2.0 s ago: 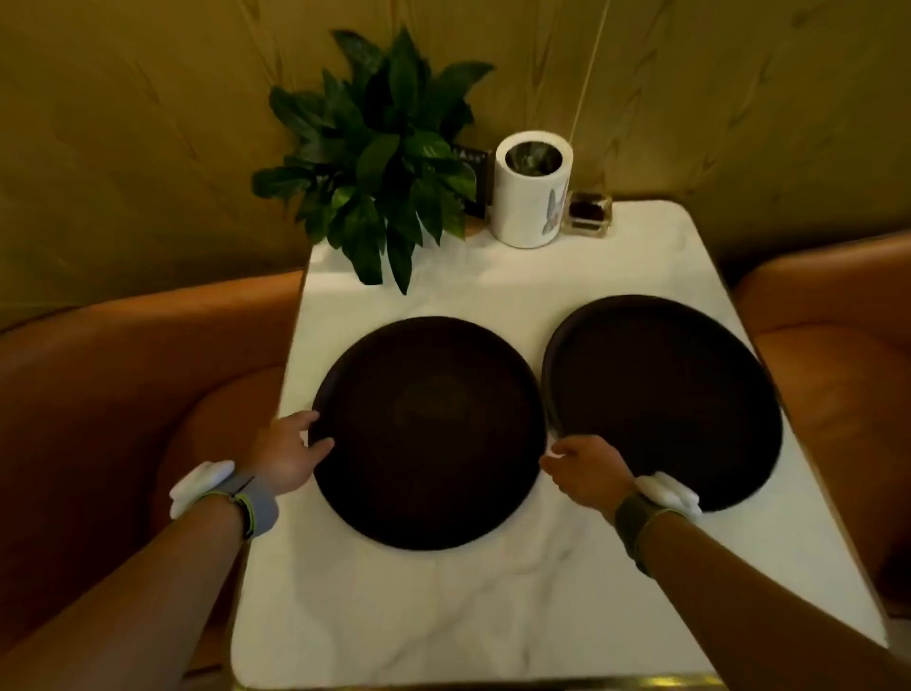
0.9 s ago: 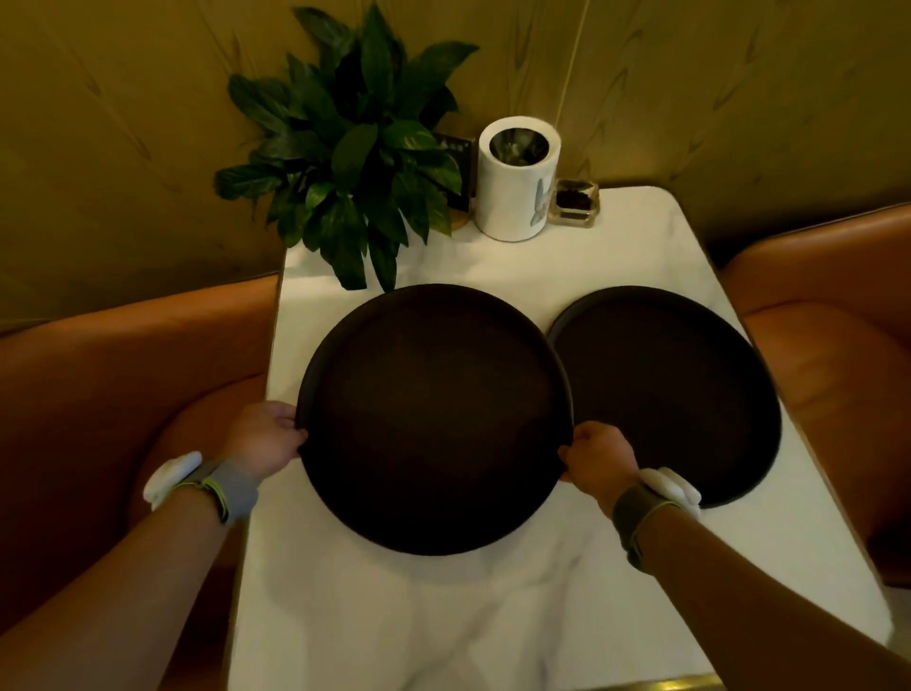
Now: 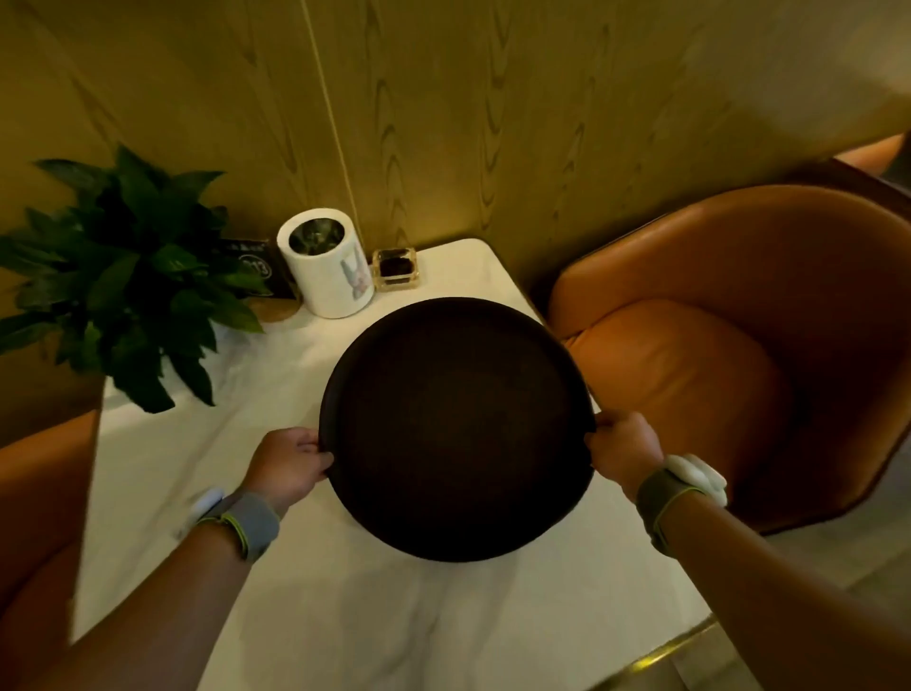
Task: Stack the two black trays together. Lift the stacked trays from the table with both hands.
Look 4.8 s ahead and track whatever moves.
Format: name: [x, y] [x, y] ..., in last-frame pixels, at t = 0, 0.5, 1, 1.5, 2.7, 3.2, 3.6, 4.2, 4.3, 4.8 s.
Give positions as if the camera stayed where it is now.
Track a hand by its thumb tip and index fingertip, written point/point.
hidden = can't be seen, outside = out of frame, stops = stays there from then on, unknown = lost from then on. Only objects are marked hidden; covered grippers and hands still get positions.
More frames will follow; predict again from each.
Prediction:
round black serving tray: [457, 427] [487, 423] [491, 430] [489, 431] [381, 349] [190, 196] outside outside outside outside
round black serving tray: hidden hidden hidden hidden [382, 360] [197, 216] outside outside outside outside
left hand: [328, 460]/[336, 445] [381, 456]/[388, 454] [395, 462]/[393, 456] [384, 452]/[391, 446] [178, 376]/[200, 364] outside outside outside outside outside
right hand: [595, 438]/[582, 433] [604, 424]/[593, 426] [602, 433]/[592, 413] [599, 423]/[591, 407] [550, 304]/[547, 273] [505, 111]/[502, 73] outside outside outside outside

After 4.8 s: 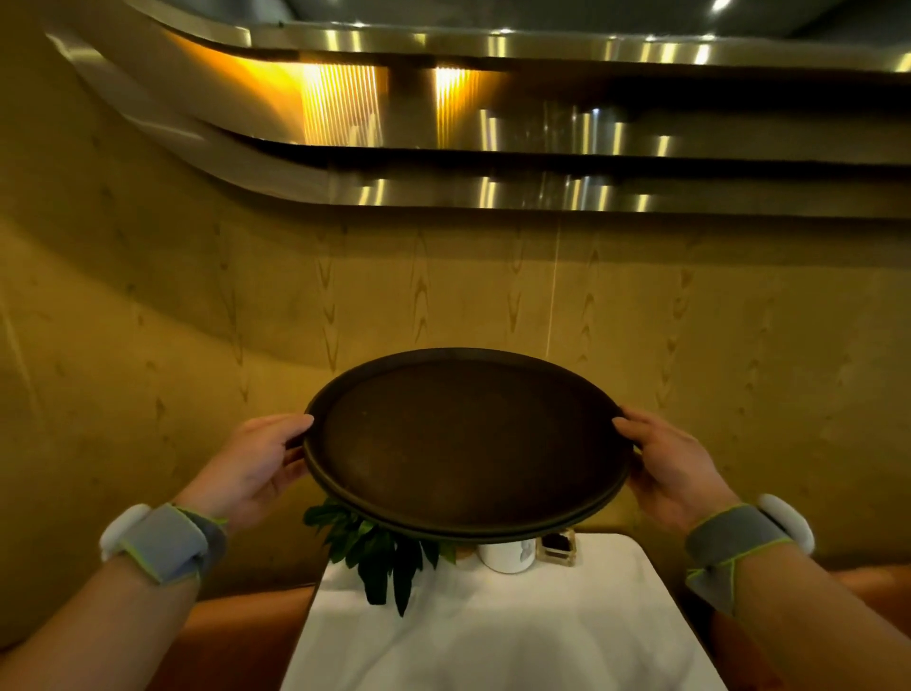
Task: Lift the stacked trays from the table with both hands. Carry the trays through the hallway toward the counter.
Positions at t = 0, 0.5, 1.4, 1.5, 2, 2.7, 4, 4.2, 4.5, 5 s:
round black serving tray: [467, 440] [366, 478] outside hidden hidden hidden hidden hidden hidden hidden
round black serving tray: [467, 449] [367, 487] outside hidden hidden hidden hidden hidden hidden hidden
left hand: [312, 418]/[327, 424] [176, 472]/[197, 473] unknown
right hand: [615, 426]/[607, 408] [511, 448]/[504, 431] [116, 646]/[94, 595] outside unknown

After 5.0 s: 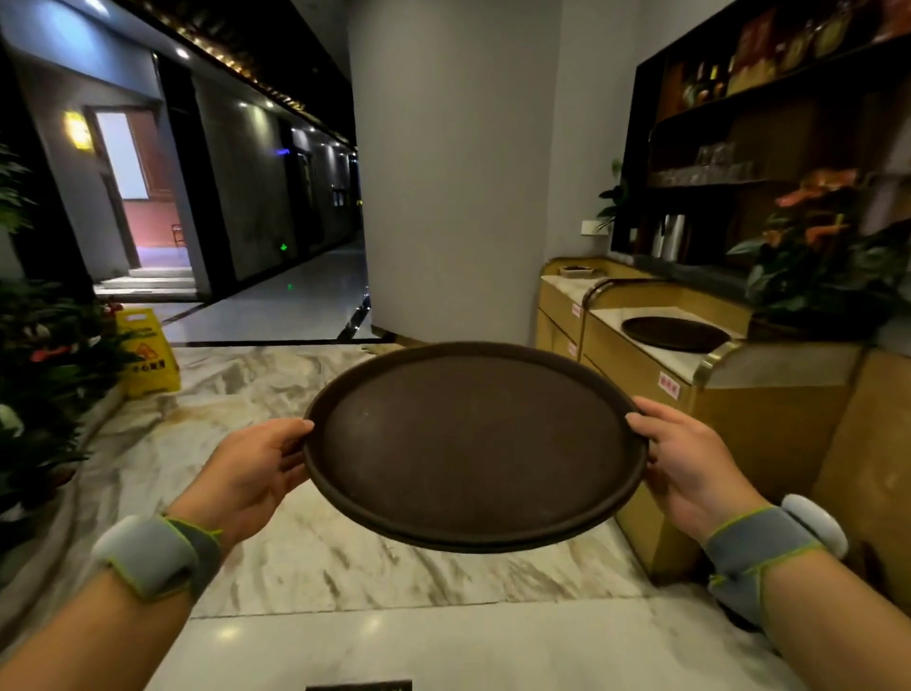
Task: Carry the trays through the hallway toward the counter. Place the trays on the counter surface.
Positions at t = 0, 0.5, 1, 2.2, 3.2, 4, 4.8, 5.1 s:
round black serving tray: [477, 443] [450, 286] [468, 240] [535, 199] [679, 203] [675, 278] [666, 324] [665, 326]
round black serving tray: [477, 452] [450, 291] [468, 244] [534, 201] [678, 205] [673, 279] hidden hidden
left hand: [310, 426]/[323, 427] [354, 273]/[364, 275] [398, 227]/[403, 233] [495, 190]/[498, 190] [655, 196]/[662, 196] [660, 266]/[667, 266] [646, 308]/[654, 311] [646, 309]/[654, 311]
right hand: [629, 418]/[625, 397] [537, 272]/[538, 263] [535, 230]/[538, 227] [582, 196]/[585, 192] [715, 195]/[733, 191] [697, 288]/[718, 286] [682, 339]/[702, 340] [681, 345]/[702, 347]

